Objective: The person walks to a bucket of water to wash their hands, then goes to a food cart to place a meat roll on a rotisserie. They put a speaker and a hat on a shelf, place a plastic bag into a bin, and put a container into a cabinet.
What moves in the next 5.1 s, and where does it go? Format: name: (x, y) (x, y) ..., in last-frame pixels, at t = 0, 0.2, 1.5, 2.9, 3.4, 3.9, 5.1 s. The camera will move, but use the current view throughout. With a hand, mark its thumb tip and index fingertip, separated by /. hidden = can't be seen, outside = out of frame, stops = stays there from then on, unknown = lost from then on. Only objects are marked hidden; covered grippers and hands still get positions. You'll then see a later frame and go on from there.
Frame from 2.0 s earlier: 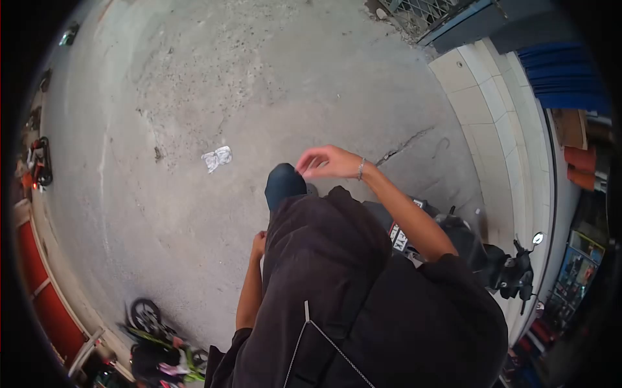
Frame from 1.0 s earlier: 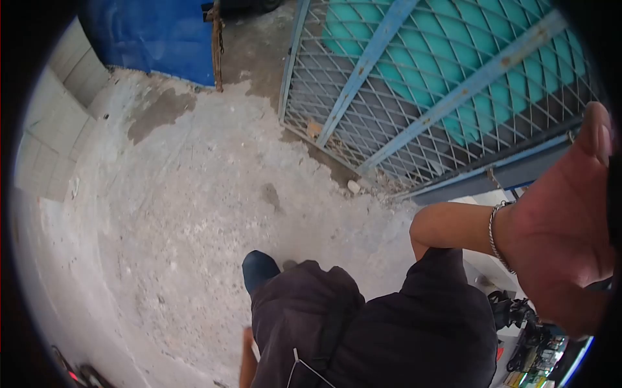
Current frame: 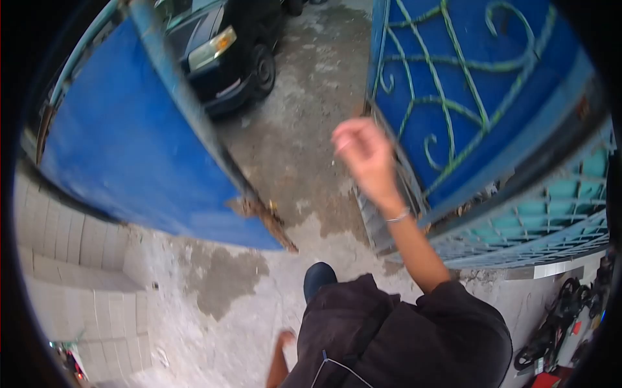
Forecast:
left hand: (286, 327)/(289, 329) (282, 294)/(285, 299) (281, 82)/(280, 86) unknown
right hand: (346, 149)/(346, 142) (310, 177)/(311, 176) (335, 78)/(336, 82) unknown

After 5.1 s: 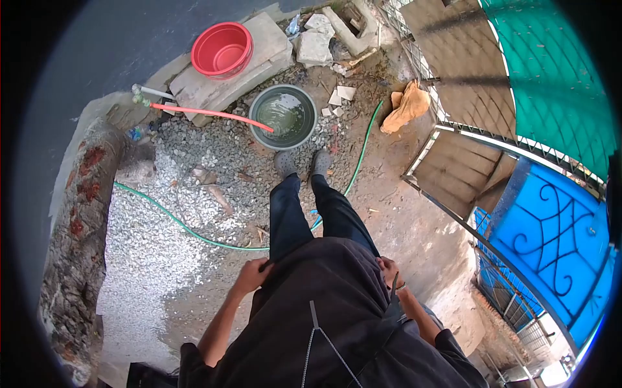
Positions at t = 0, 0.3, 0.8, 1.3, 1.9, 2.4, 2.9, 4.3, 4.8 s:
left hand: (271, 266)/(271, 265) (280, 290)/(285, 296) (325, 285)/(323, 280) (327, 283)/(326, 287) (325, 251)/(318, 253) (319, 215)/(306, 215) (351, 213)/(341, 211) (285, 186)/(289, 184) (288, 188)/(293, 187)
right hand: (378, 258)/(376, 265) (400, 283)/(390, 282) (417, 260)/(417, 255) (430, 243)/(425, 244) (395, 222)/(396, 223) (383, 213)/(391, 211) (283, 117)/(284, 116) (296, 164)/(305, 165) (313, 159)/(319, 165)

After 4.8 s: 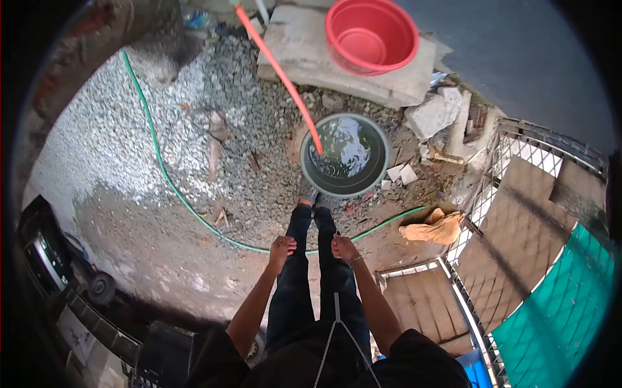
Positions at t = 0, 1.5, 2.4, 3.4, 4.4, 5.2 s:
left hand: (287, 237)/(292, 238) (399, 368)/(395, 360) (368, 348)/(367, 343) (364, 352)/(360, 349) (498, 310)/(494, 307) (558, 243)/(555, 242)
right hand: (335, 232)/(336, 243) (344, 349)/(333, 342) (330, 376)/(330, 373) (417, 364)/(416, 361) (479, 315)/(477, 314) (515, 285)/(512, 284)

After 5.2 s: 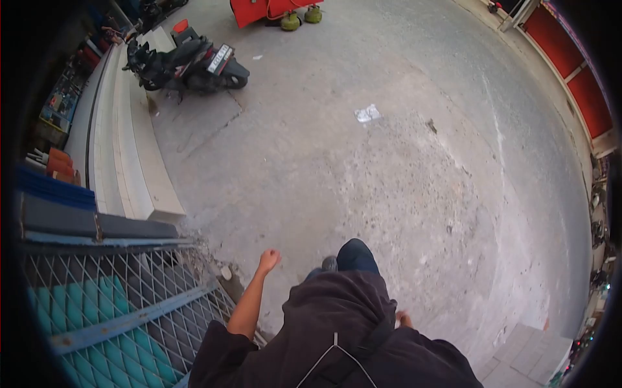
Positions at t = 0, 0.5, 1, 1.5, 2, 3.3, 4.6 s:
left hand: (279, 251)/(279, 255) (297, 130)/(295, 137) (281, 81)/(280, 86) (263, 29)/(265, 31) (236, 13)/(238, 14) outside (228, 3)/(228, 4)
right hand: (382, 317)/(385, 313) (377, 127)/(384, 132) (332, 40)/(332, 44) (315, 30)/(319, 32) outside outside (251, 0)/(252, 2)

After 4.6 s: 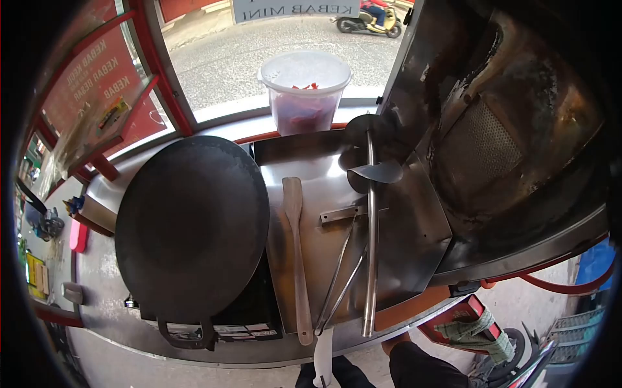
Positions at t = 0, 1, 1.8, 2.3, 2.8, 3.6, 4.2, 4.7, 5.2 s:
left hand: (282, 387)/(286, 387) (289, 385)/(292, 384) (290, 385)/(296, 387) outside/(318, 383) outside (55, 304)/(53, 300) (56, 304)/(50, 295) (84, 339)/(57, 300) (73, 348)/(55, 328)
right hand: (385, 334)/(388, 332) (389, 329)/(392, 327) (386, 318)/(388, 315) (371, 376)/(381, 375) outside (53, 305)/(59, 301) unknown

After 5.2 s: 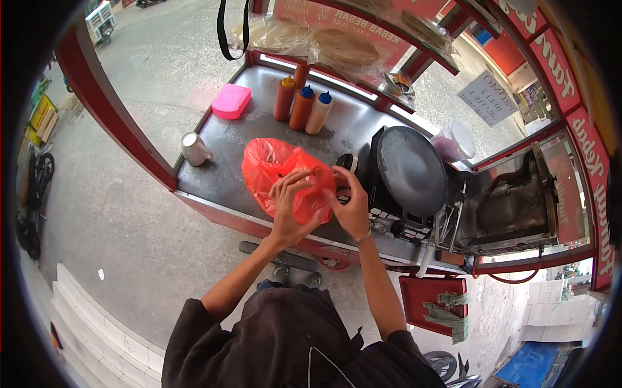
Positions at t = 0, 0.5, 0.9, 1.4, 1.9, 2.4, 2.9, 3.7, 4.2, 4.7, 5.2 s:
plastic-wrapped kebab meat roll: hidden (307, 187) (307, 187) (308, 186) (309, 187) (307, 180) (303, 169) (428, 157) (432, 166) stops
left hand: (319, 211)/(314, 184) (314, 207)/(293, 182) (295, 215)/(282, 193) (305, 210)/(300, 158) (298, 208)/(294, 159) (291, 207)/(289, 157) (281, 204)/(266, 151) (285, 187)/(273, 161) (386, 174)/(384, 150) (435, 131)/(431, 130) (434, 135)/(420, 124)
right hand: (334, 189)/(343, 177) (323, 225)/(343, 202) (326, 220)/(346, 197) (353, 202)/(355, 192) (342, 156)/(355, 148) (306, 168)/(315, 160) (310, 148)/(319, 142) (461, 127)/(459, 127) (467, 160)/(461, 154) (474, 175)/(452, 157) (467, 163)/(450, 150)

